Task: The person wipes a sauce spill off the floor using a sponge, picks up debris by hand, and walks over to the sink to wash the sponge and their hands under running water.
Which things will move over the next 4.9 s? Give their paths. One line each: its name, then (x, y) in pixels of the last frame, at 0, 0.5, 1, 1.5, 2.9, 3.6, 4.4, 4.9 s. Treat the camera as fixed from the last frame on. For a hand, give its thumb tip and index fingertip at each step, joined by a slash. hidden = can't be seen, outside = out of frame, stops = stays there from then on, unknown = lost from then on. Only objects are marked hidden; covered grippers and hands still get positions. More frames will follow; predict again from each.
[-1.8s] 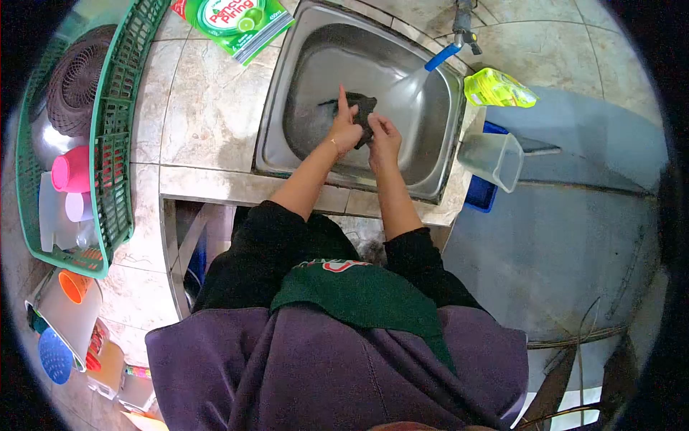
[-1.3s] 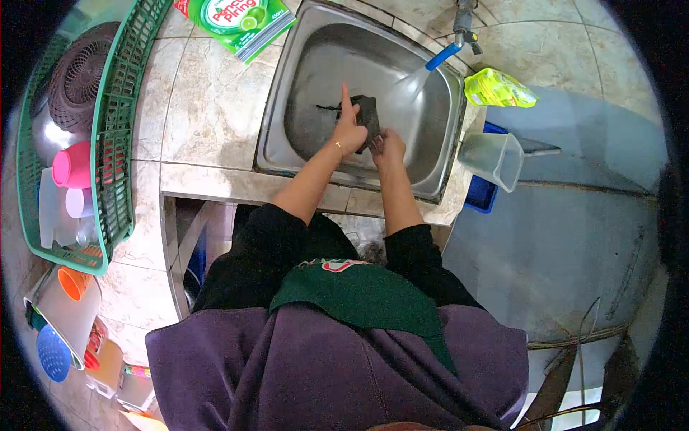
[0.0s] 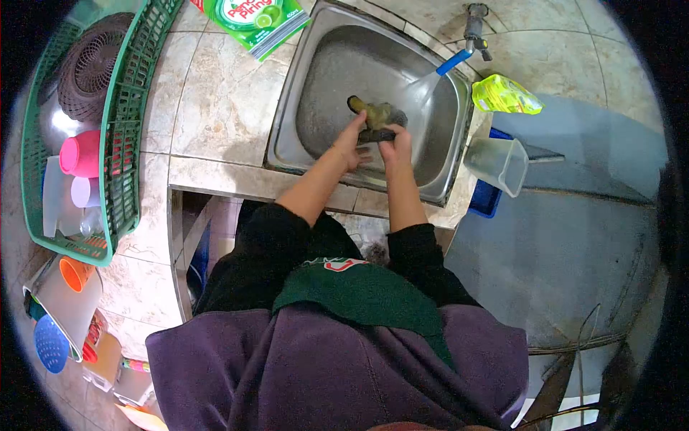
worn yellow and dark green sponge: (377, 120) (393, 128) (404, 130) (403, 130) (401, 137) (399, 136) (396, 135) (391, 130)
left hand: (365, 116)/(364, 127) (381, 122)/(380, 119) (391, 123)/(385, 108) (390, 126)/(387, 121) (376, 114)/(382, 119) (385, 131)/(386, 123) (381, 126)/(378, 124) (359, 108)/(365, 110)
right hand: (387, 122)/(385, 111) (400, 138)/(415, 116) (408, 141)/(424, 117) (405, 141)/(418, 116) (410, 147)/(426, 120) (408, 144)/(421, 119) (405, 143)/(416, 118) (405, 141)/(416, 117)

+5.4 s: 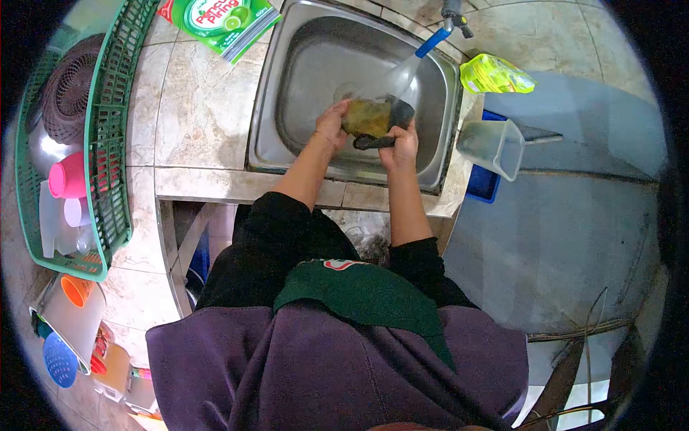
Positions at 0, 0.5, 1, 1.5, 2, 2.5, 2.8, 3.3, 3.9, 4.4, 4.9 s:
worn yellow and dark green sponge: (377, 121) (376, 122) (384, 103) (398, 110) (367, 106) (361, 141) (365, 110) (386, 110) (383, 101) (379, 92) (368, 115)
left hand: (348, 103)/(352, 99) (339, 101)/(349, 100) (382, 101)/(380, 95) (392, 101)/(399, 105) (359, 93)/(357, 100) (371, 104)/(373, 113) (360, 97)/(353, 100) (441, 55)/(421, 20) (469, 34)/(459, 15) (381, 74)/(362, 101) (356, 79)/(364, 99)
right hand: (387, 130)/(401, 104) (386, 132)/(400, 106) (372, 125)/(384, 119) (393, 109)/(367, 105) (363, 103)/(363, 105) (375, 93)/(371, 103) (384, 92)/(380, 95) (379, 112)/(389, 105) (365, 92)/(365, 84) (379, 98)/(383, 96) (376, 122)/(380, 109)

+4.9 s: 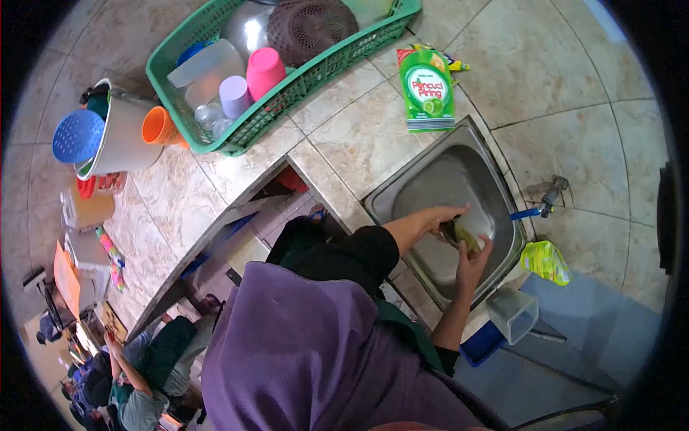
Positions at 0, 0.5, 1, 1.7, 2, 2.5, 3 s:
worn yellow and dark green sponge: (460, 234) (458, 245) (470, 239) (463, 231) (460, 227) (455, 221) (426, 219)
left hand: (468, 207)/(461, 223) (475, 254)/(468, 257) (472, 251)/(471, 248) (461, 245)/(460, 243) (457, 248)/(455, 246) (459, 223)/(456, 212) (427, 213)/(426, 207)
right hand: (465, 241)/(470, 235) (477, 228)/(470, 224) (482, 213)/(477, 215) (479, 216)/(475, 218) (478, 223)/(474, 224) (470, 232)/(467, 227) (436, 227)/(443, 215)

